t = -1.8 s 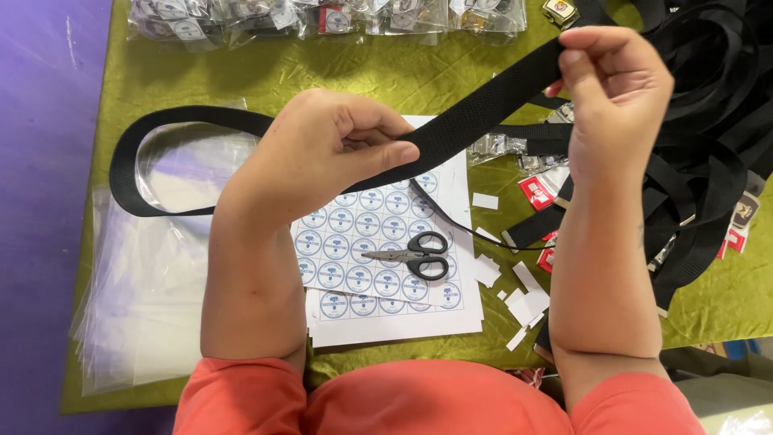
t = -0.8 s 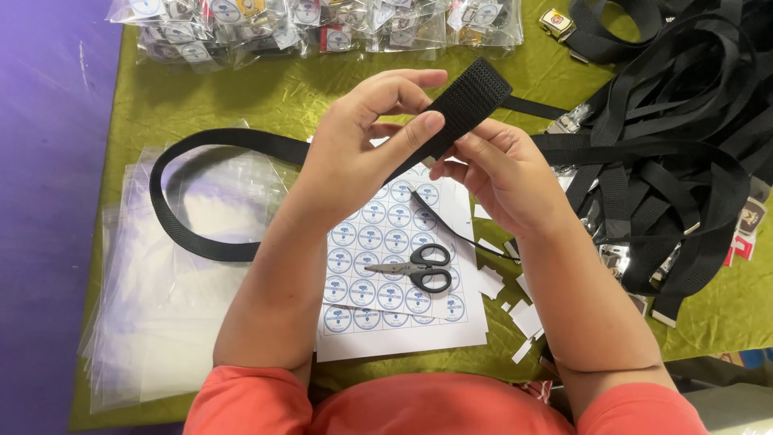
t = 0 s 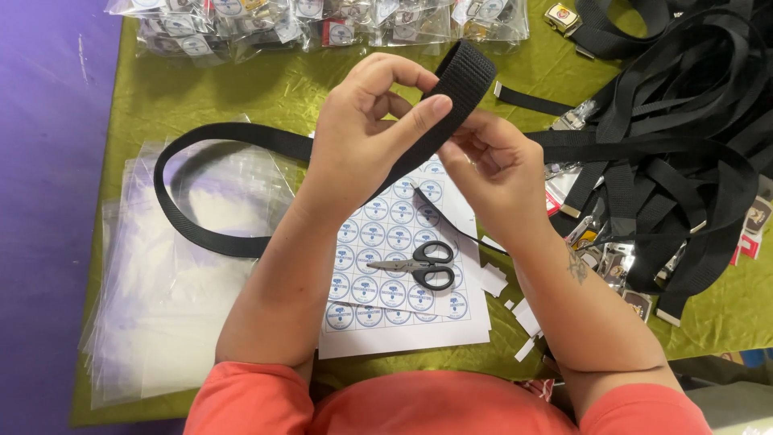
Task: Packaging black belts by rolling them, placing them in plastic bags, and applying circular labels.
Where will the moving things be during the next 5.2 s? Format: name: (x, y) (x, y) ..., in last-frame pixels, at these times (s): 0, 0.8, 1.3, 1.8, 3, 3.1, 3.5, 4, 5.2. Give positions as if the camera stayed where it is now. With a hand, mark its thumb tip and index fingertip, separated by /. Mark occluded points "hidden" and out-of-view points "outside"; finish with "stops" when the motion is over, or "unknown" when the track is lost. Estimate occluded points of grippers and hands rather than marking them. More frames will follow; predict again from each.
black webbing belt with red buckle: (459, 91) (443, 133) (472, 128) (474, 145) (473, 121) (472, 120) (476, 117) (473, 113) (478, 123)
left hand: (445, 103)/(436, 94) (455, 102)/(430, 113) (452, 151)/(452, 122) (444, 151)/(437, 142) (453, 151)/(462, 134) (453, 151)/(465, 126) (458, 149)/(464, 122) (453, 126)/(457, 124) (463, 141)/(460, 109)
right hand: (447, 142)/(442, 126) (438, 163)/(427, 158) (515, 98)/(489, 107) (499, 100)/(468, 99) (493, 102)/(486, 72) (487, 108)/(473, 79) (465, 132)/(450, 102) (460, 123)/(444, 109) (511, 97)/(516, 91)

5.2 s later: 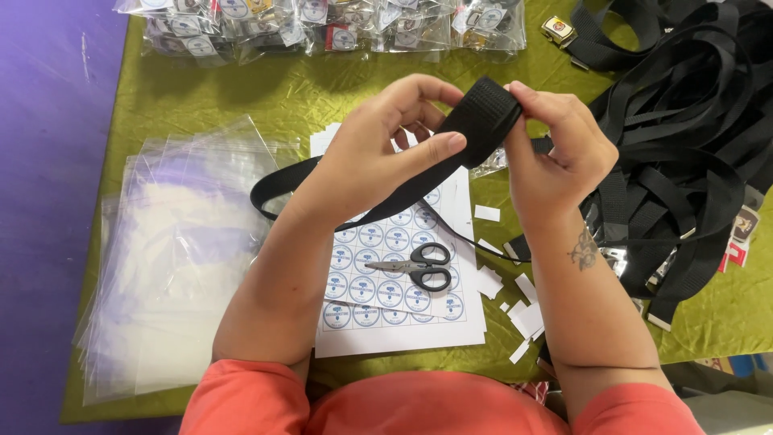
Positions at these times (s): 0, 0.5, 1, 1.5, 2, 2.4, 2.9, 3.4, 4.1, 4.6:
black webbing belt with red buckle: (478, 121) (500, 109) (465, 105) (520, 162) (499, 131) (448, 113) (478, 120) (458, 94) (477, 123) (465, 113)
left hand: (463, 137)/(461, 107) (471, 129)/(486, 110) (447, 103)/(459, 121) (490, 176)/(494, 170) (479, 149)/(480, 135) (439, 104)/(437, 101) (455, 146)/(450, 134) (452, 111)/(446, 106) (457, 150)/(459, 128) (456, 133)/(454, 120)
right hand: (510, 97)/(515, 91) (497, 104)/(499, 102) (461, 118)/(469, 80) (615, 103)/(533, 120) (540, 91)/(492, 95) (451, 140)/(453, 126) (512, 95)/(485, 101) (449, 136)/(454, 133) (517, 94)/(494, 103) (482, 121)/(480, 125)

